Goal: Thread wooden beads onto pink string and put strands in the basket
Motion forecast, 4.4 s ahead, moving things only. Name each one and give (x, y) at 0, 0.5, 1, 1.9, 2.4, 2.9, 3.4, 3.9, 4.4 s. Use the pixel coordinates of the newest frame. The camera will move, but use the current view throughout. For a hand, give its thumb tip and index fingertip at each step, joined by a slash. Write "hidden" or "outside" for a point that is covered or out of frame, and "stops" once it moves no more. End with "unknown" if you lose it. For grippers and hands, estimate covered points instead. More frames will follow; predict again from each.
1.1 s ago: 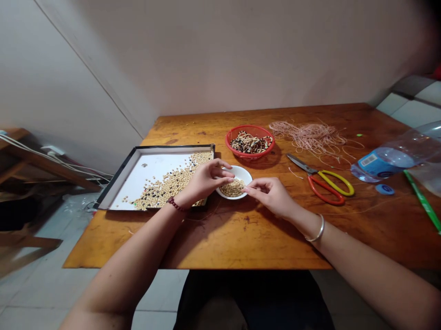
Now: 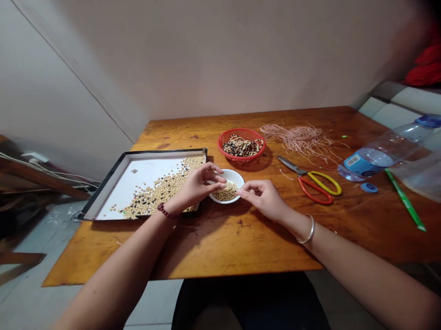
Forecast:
left hand: (226, 187)/(221, 176) (227, 187)/(223, 179) (228, 188)/(224, 179) (227, 188)/(223, 178) (228, 190)/(226, 176) (226, 187)/(224, 171) (226, 189)/(225, 168) (226, 190)/(227, 170) (227, 187)/(235, 179)

